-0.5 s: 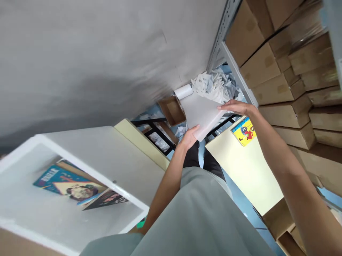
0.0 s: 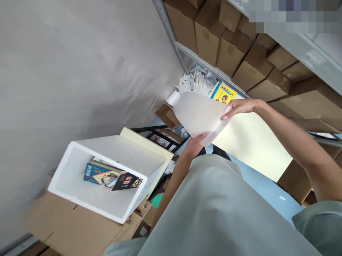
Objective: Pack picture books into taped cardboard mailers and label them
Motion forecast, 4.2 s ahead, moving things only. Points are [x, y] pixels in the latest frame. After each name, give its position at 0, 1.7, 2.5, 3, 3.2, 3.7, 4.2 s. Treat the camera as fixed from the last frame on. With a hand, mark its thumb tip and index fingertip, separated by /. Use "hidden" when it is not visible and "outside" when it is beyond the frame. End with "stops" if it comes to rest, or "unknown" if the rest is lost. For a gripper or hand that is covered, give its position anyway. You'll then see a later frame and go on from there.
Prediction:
white foam wrapping sheet: [201, 116] [251, 140] [238, 128] [238, 138] [242, 142] [246, 141] [252, 148]
yellow picture book: [224, 95] [224, 95] [221, 99] [230, 100] [254, 102] [279, 155] [274, 158]
left hand: [207, 133]/[207, 128] [232, 130]/[234, 128] [211, 99]/[210, 97] [225, 96]/[224, 95] [246, 102]/[244, 99] [273, 151]/[266, 148] [269, 156]/[263, 152]

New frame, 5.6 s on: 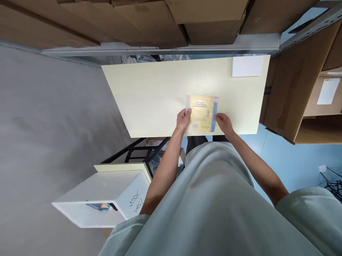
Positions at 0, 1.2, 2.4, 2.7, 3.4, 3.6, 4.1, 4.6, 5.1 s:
white foam wrapping sheet: [200, 115] [201, 107] [199, 111] [202, 108] [201, 108] stops
yellow picture book: [203, 114] [204, 107] stops
black and yellow utility knife: hidden hidden hidden [218, 81] [197, 85] [196, 85] [193, 105] [195, 105] [190, 98]
left hand: [193, 108]/[191, 114] [187, 103]/[186, 99] [171, 79]/[176, 73] [191, 110]/[189, 107] [189, 105]/[189, 106] [190, 105]/[190, 107] [190, 104]/[192, 105] [190, 106]/[191, 109] [186, 96]/[185, 100]
right hand: [215, 116]/[216, 115] [219, 101]/[219, 97] unknown

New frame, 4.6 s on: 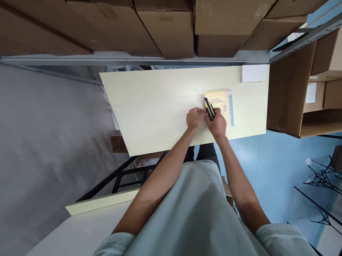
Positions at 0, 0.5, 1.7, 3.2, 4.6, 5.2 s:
white foam wrapping sheet: [216, 108] [217, 108] [217, 109] [275, 121] [218, 110] [242, 110]
yellow picture book: [220, 108] [220, 108] [220, 108] [220, 108] [219, 109] [240, 110]
black and yellow utility knife: [209, 109] [204, 102] [208, 124] hidden hidden hidden
left hand: [204, 111]/[205, 113] [200, 101]/[199, 105] [197, 98]/[198, 101] unknown
right hand: [206, 114]/[211, 111] [203, 108]/[207, 97] [211, 136]/[207, 121] outside [226, 107]/[230, 109] [253, 110]/[244, 107]

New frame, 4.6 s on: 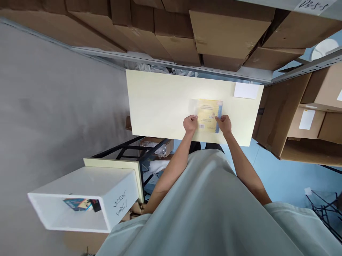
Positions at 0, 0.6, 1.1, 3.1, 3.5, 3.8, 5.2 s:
white foam wrapping sheet: [207, 117] [221, 121] [211, 125] [143, 93] [140, 91] stops
yellow picture book: [209, 116] [221, 121] [211, 122] [144, 93] [140, 91] stops
left hand: [196, 117]/[198, 119] [210, 121]/[208, 120] [207, 129]/[204, 129] [116, 99]/[116, 92] [48, 146]/[66, 136] [10, 248]/[12, 224] outside
right hand: [215, 117]/[219, 118] [227, 125]/[225, 120] [218, 129]/[221, 120] [127, 92]/[139, 93] [89, 131]/[106, 120] [61, 200]/[78, 184] unknown

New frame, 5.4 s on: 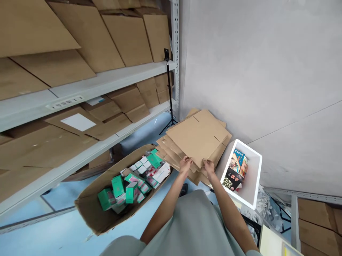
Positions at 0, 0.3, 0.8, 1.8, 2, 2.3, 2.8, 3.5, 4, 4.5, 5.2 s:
brown cardboard mailer box: [198, 137] [200, 139] [234, 146] outside outside outside outside outside outside outside outside
left hand: [194, 157]/[191, 157] [190, 151]/[189, 153] [226, 158]/[228, 155] outside outside outside outside outside outside outside outside
right hand: [203, 157]/[205, 162] [208, 160]/[210, 165] [278, 221]/[276, 217] outside outside outside outside outside outside outside outside

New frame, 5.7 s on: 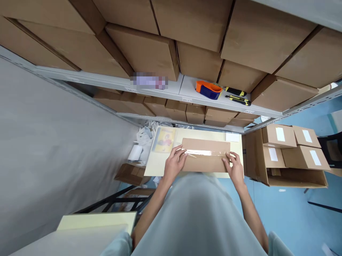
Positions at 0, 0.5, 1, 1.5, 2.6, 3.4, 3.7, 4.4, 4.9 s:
brown cardboard mailer box: [205, 155] [205, 152] [205, 150] [208, 152] [212, 153] [181, 156] [186, 157] [196, 165] [196, 165]
orange and blue tape dispenser: [209, 90] [209, 90] [209, 90] [209, 90] [209, 90] [209, 90] [209, 90] [205, 88] [210, 118]
left hand: [186, 153]/[187, 151] [187, 152]/[186, 149] [188, 152]/[186, 148] [188, 152]/[187, 148] [188, 152]/[185, 148] [187, 153]/[186, 150] [188, 150]/[187, 146] [198, 107]/[199, 103] [198, 138]/[199, 136]

